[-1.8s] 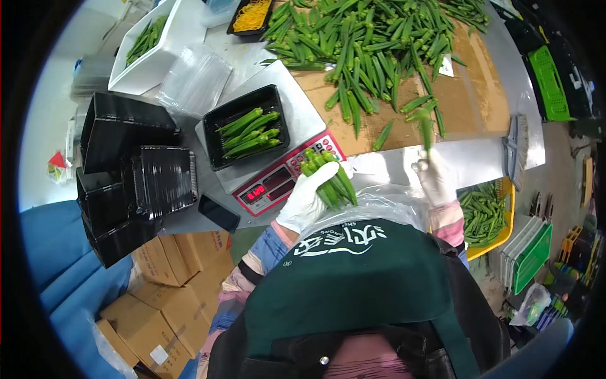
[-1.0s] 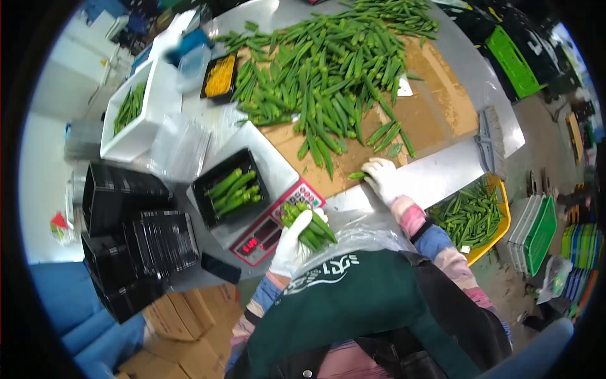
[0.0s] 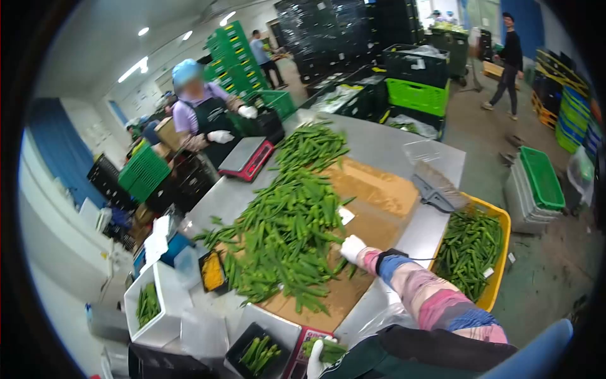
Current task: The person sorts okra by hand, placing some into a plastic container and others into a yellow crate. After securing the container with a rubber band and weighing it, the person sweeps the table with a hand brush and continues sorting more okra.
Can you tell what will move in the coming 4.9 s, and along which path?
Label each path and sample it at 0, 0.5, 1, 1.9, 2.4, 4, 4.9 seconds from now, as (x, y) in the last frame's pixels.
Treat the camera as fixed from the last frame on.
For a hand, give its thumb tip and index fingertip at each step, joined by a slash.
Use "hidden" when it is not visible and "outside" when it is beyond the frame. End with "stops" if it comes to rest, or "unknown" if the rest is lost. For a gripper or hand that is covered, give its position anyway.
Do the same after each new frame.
bunch of okra pods: (326, 351) (325, 352) (324, 353) (315, 351) (319, 346) (322, 348) (264, 357)
okra pod: hidden (348, 262) (364, 278) hidden hidden hidden hidden
left hand: (316, 341)/(327, 339) (318, 346)/(326, 339) (318, 348)/(321, 343) (311, 347)/(312, 342) (315, 340)/(318, 336) (320, 341)/(322, 336) (275, 343)/(269, 333)
right hand: (345, 252)/(347, 253) (362, 262)/(358, 266) (379, 278)/(373, 283) (316, 279)/(316, 273) (351, 282)/(348, 287) (438, 273)/(438, 272) (388, 296)/(390, 298)

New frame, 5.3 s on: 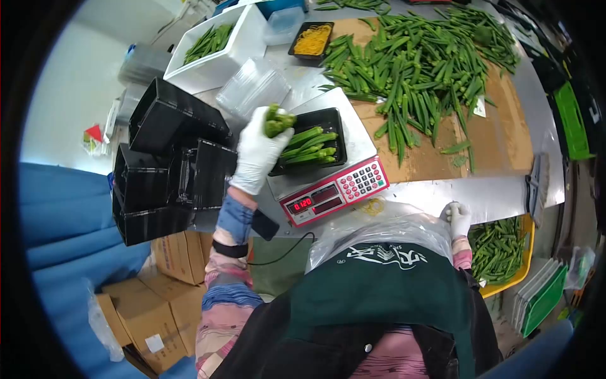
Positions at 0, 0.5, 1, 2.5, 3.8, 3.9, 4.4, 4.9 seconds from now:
left hand: (290, 127)/(279, 111) (257, 141)/(257, 117) (242, 162)/(240, 146) (334, 140)/(322, 108) (225, 159)/(223, 148) (213, 153)/(211, 143) (244, 99)/(241, 93) (245, 95)/(245, 96)
right hand: (452, 204)/(449, 205) (454, 203)/(451, 205) (456, 204)/(452, 205) (435, 111)/(428, 112) (373, 163)/(368, 159) (368, 164)/(364, 161) (373, 166)/(368, 161) (378, 167)/(374, 165)

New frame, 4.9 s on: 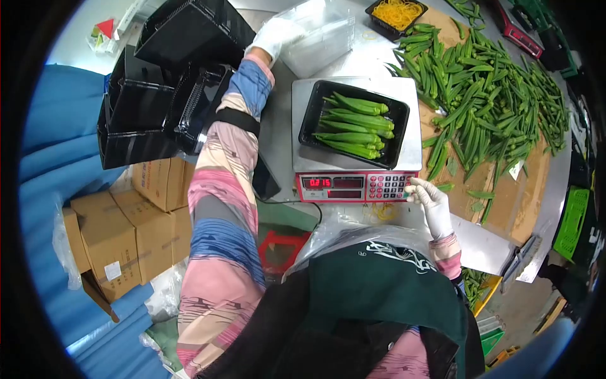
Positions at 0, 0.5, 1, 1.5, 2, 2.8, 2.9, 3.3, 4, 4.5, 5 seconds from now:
clear plastic lid: hidden hidden hidden hidden hidden hidden hidden hidden (309, 18) (310, 12) outside
left hand: (302, 34)/(299, 34) (302, 36)/(301, 37) (303, 36)/(302, 39) (300, 36)/(294, 39) (296, 34)/(294, 33) (313, 33)/(309, 35) (314, 33)/(309, 36) (309, 35)/(308, 34) (322, 32)/(322, 33) (315, 23)/(310, 23) outside
right hand: (417, 187)/(411, 180) (417, 187)/(410, 180) (408, 186)/(402, 179) (405, 183)/(398, 177) (404, 184)/(397, 178) (403, 186)/(397, 180) (403, 185)/(397, 180) (406, 189)/(401, 182) (408, 190)/(402, 184) stops

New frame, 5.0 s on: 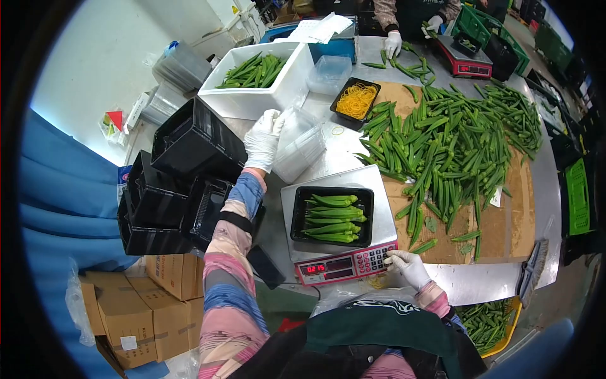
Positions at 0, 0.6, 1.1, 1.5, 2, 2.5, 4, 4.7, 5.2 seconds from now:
black plastic tray of okra: (332, 217) (332, 217) (332, 217) (335, 216) (342, 220) (345, 220) (348, 221) (354, 220) (359, 224)
clear plastic lid: (289, 118) (340, 221) (325, 222) (332, 216) (345, 219) (348, 220) (347, 222) (353, 221) (357, 225)
left hand: (281, 119)/(276, 114) (310, 219)/(310, 225) (280, 219)/(275, 202) (299, 194)/(297, 181) (307, 214)/(304, 197) (309, 217)/(306, 200) (311, 247)/(309, 237) (321, 262)/(322, 250) (351, 253)/(315, 209)
right hand: (393, 256)/(388, 252) (404, 234)/(399, 204) (364, 223)/(371, 200) (363, 225)/(375, 200) (377, 218)/(388, 198) (383, 217)/(389, 197) (392, 231)/(388, 228) (403, 228)/(395, 222) (385, 217)/(395, 192)

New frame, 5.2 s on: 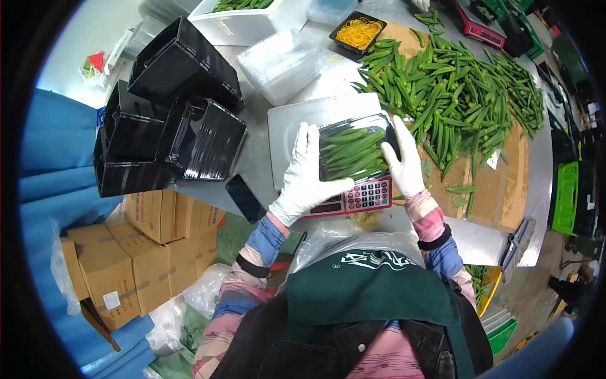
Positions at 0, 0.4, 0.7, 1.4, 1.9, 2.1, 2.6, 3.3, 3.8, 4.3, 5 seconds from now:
black plastic tray of okra: (354, 152) (354, 154) (353, 157) (356, 148) (270, 124) (263, 133) (279, 142) (313, 135) (314, 158) (362, 182) (383, 184)
clear plastic lid: (354, 150) (354, 152) (353, 155) (356, 147) (268, 125) (260, 133) (277, 143) (310, 135) (310, 156) (361, 180) (381, 183)
left hand: (344, 181)/(308, 127) (345, 190)/(309, 126) (320, 151)/(305, 129) (350, 156)/(356, 141) (264, 127)/(264, 112) (252, 135)/(257, 124) (267, 140)/(276, 133) (285, 150)/(302, 141) (288, 198)/(319, 174) (382, 246)/(395, 215) (428, 255)/(431, 235)
right hand: (385, 146)/(398, 120) (397, 146)/(398, 130) (400, 162)/(396, 154) (394, 82)/(385, 87) (379, 64)/(381, 68) (360, 62)/(362, 63) (338, 68)/(340, 71) (324, 117)/(315, 112) (351, 146)/(346, 155) (500, 161)/(455, 150) (426, 323)/(429, 304)

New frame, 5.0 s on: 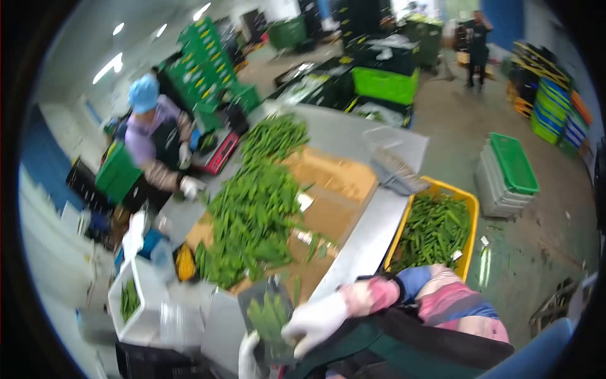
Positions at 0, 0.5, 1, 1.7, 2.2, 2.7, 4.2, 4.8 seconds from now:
black plastic tray of okra: (269, 317) (245, 283) (204, 225) stops
clear plastic lid: (269, 317) (244, 282) (204, 224) stops
empty black plastic tray: hidden hidden hidden (189, 373) (190, 378) hidden (212, 328) (214, 326)
left hand: (256, 336)/(263, 322) (220, 286)/(226, 281) (216, 248)/(221, 250) (175, 368)/(163, 370) (173, 372)/(168, 371) (164, 336)/(155, 333) (230, 347)/(219, 341) (265, 324)/(257, 318)
right hand: (301, 356)/(302, 344) (325, 240)/(318, 245) (313, 245)/(312, 253) (302, 266)/(303, 272) (298, 282)/(300, 288) (299, 281)/(301, 286) (307, 285)/(299, 281) (391, 225)/(382, 216)

